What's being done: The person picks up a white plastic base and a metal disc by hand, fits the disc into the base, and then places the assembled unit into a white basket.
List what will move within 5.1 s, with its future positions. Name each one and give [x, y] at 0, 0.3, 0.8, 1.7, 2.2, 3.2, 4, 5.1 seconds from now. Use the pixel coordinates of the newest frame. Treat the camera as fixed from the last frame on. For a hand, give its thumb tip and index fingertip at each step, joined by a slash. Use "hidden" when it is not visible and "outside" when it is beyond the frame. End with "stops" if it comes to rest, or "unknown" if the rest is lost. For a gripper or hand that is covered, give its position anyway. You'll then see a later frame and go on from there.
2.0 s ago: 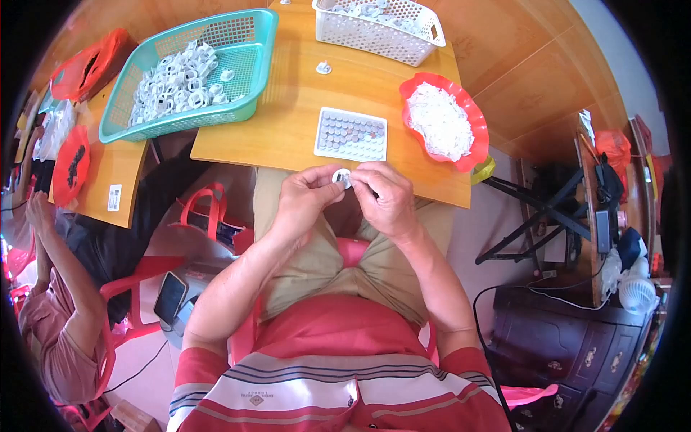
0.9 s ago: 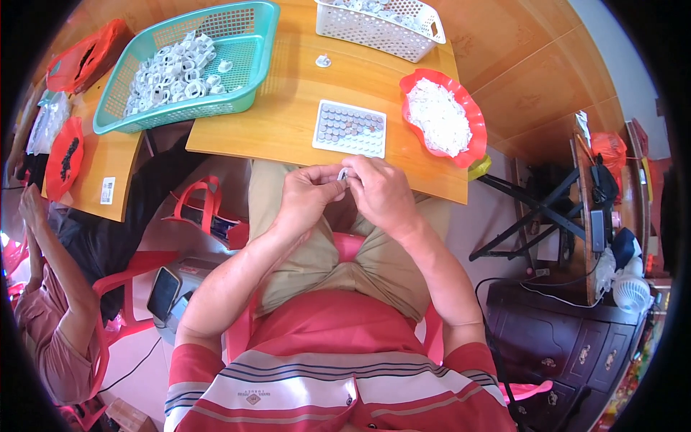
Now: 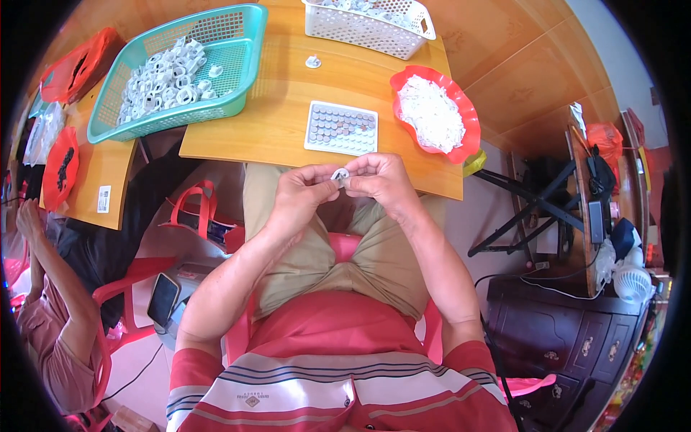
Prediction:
small metal disc: hidden hidden hidden hidden hidden [352, 155] [335, 176] [336, 181]
right hand: [347, 179]/[346, 171] [346, 181]/[345, 171] [344, 178]/[343, 171] [367, 132]/[369, 125] [369, 133]/[369, 132] [358, 156]/[358, 149] [344, 178]/[344, 173] [346, 184]/[342, 181]

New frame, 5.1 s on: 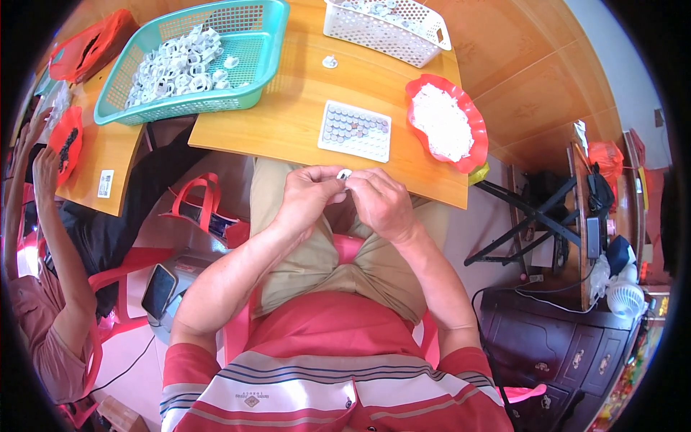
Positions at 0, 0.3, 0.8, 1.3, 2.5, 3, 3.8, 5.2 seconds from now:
round white plastic base: [344, 176] [346, 180] [350, 183] [348, 187] [356, 182] [357, 181] [351, 181] [353, 188]
right hand: [357, 186]/[354, 183] [356, 186]/[358, 183] [358, 186]/[363, 177] [360, 188]/[360, 185] [362, 185]/[360, 182] [362, 183]/[361, 180] [379, 167]/[378, 169] [438, 130]/[436, 129]

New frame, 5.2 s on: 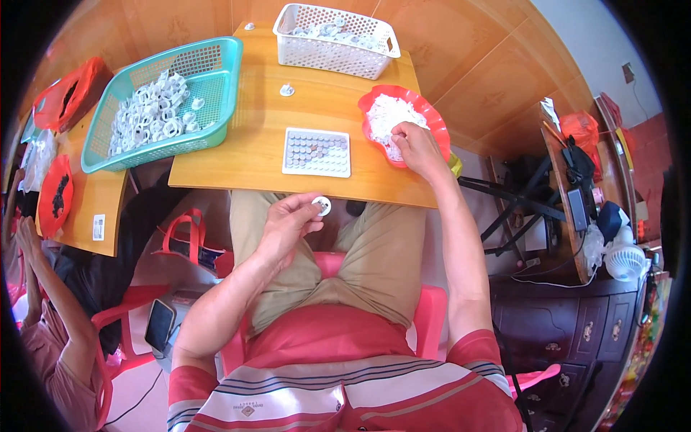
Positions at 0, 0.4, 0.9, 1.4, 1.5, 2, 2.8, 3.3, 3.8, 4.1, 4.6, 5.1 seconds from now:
small white plastic cover: hidden [399, 132] [364, 166] [331, 200] [330, 200] [326, 204] [324, 205] [329, 207] [328, 206] [319, 194] hidden hidden
left hand: [317, 204]/[322, 197] [318, 204]/[323, 198] [318, 201]/[321, 195] [323, 207]/[325, 194] [323, 207]/[324, 193] [322, 211]/[323, 194] [321, 211]/[323, 196] [324, 209]/[328, 197] [323, 209]/[326, 198] [316, 196]/[317, 185] [343, 35]/[338, 27] [253, 66]/[252, 57]
right hand: [397, 137]/[396, 136] [398, 133]/[399, 132] [372, 163]/[368, 160] [338, 200]/[333, 197] [335, 203]/[331, 198] [331, 203]/[329, 199] [332, 205]/[333, 202] [333, 205]/[333, 204] [336, 203]/[331, 203] [346, 205]/[341, 202] [344, 211]/[338, 210] [332, 226]/[329, 222]

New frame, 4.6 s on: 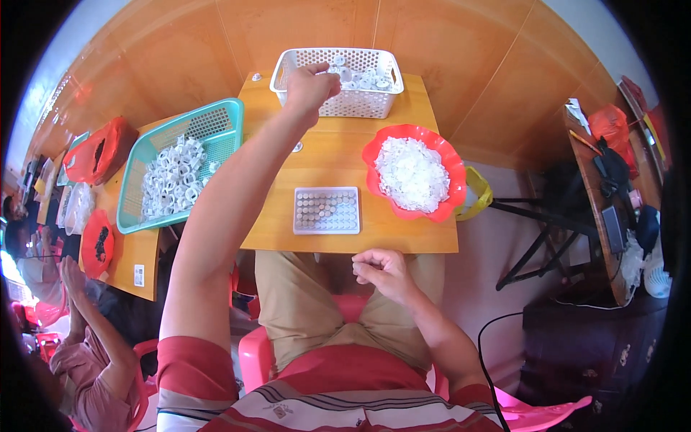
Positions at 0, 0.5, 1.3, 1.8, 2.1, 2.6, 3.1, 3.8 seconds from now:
round white plastic base: hidden hidden hidden hidden hidden [237, 199] [281, 230] [297, 241]
left hand: [335, 82]/[332, 73] [257, 128]/[256, 118] [216, 177]/[217, 161] [219, 175]/[216, 169] [223, 166]/[216, 163] [233, 205]/[234, 182] [269, 237]/[277, 216] [282, 246]/[297, 228]
right hand: [357, 265]/[353, 263] [347, 279]/[345, 275] [348, 281]/[345, 277] [347, 275]/[345, 273] [359, 253]/[358, 250] [358, 208]/[360, 199] [358, 212]/[361, 209] [350, 223]/[351, 214]

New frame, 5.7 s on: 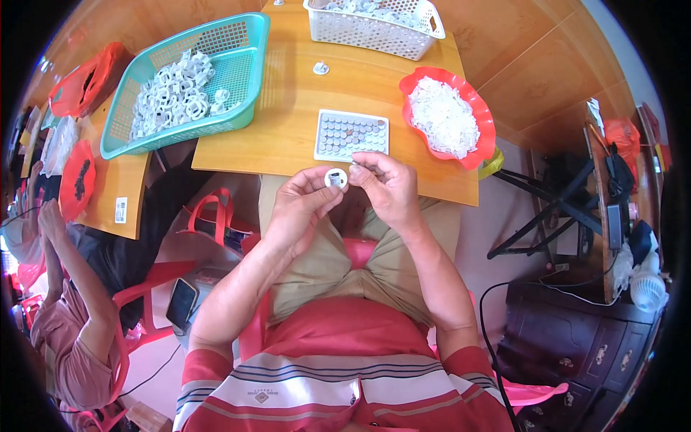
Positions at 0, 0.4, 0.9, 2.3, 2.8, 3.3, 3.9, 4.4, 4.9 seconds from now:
round white plastic base: [336, 179] [335, 182] [336, 178] [349, 183] [340, 181] [339, 182] [339, 181] [341, 182] [337, 177]
small metal disc: [353, 165] [347, 176] [340, 180] [351, 186] [340, 182] [340, 183] [340, 182] [342, 183] hidden
small metal disc: hidden hidden hidden hidden hidden hidden [365, 142] [357, 172] [338, 180]
right hand: [355, 168]/[351, 163] [352, 179]/[351, 173] [348, 184]/[348, 177] [355, 183]/[359, 179] [371, 152]/[373, 146] [366, 143]/[364, 138] [372, 146]/[372, 143] [363, 176]/[360, 170] [347, 183]/[342, 178]

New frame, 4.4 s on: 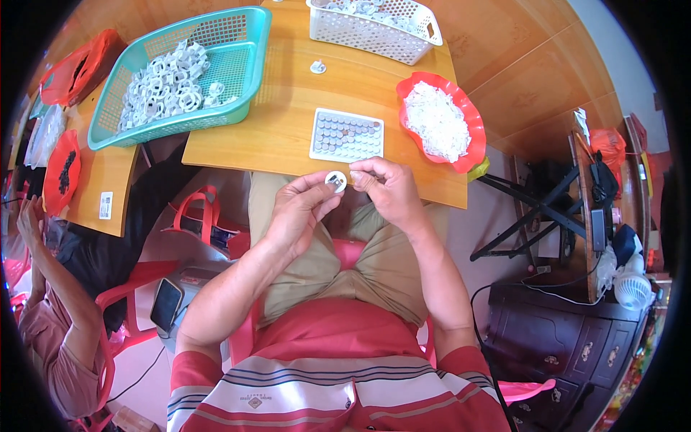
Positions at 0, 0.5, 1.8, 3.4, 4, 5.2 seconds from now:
small metal disc: [352, 172] [333, 179] hidden [329, 181] [333, 179] hidden
right hand: [358, 176]/[355, 170] [341, 183]/[337, 178] [340, 184]/[341, 178] [338, 188]/[335, 179] [342, 182]/[344, 175] [341, 182]/[339, 176]

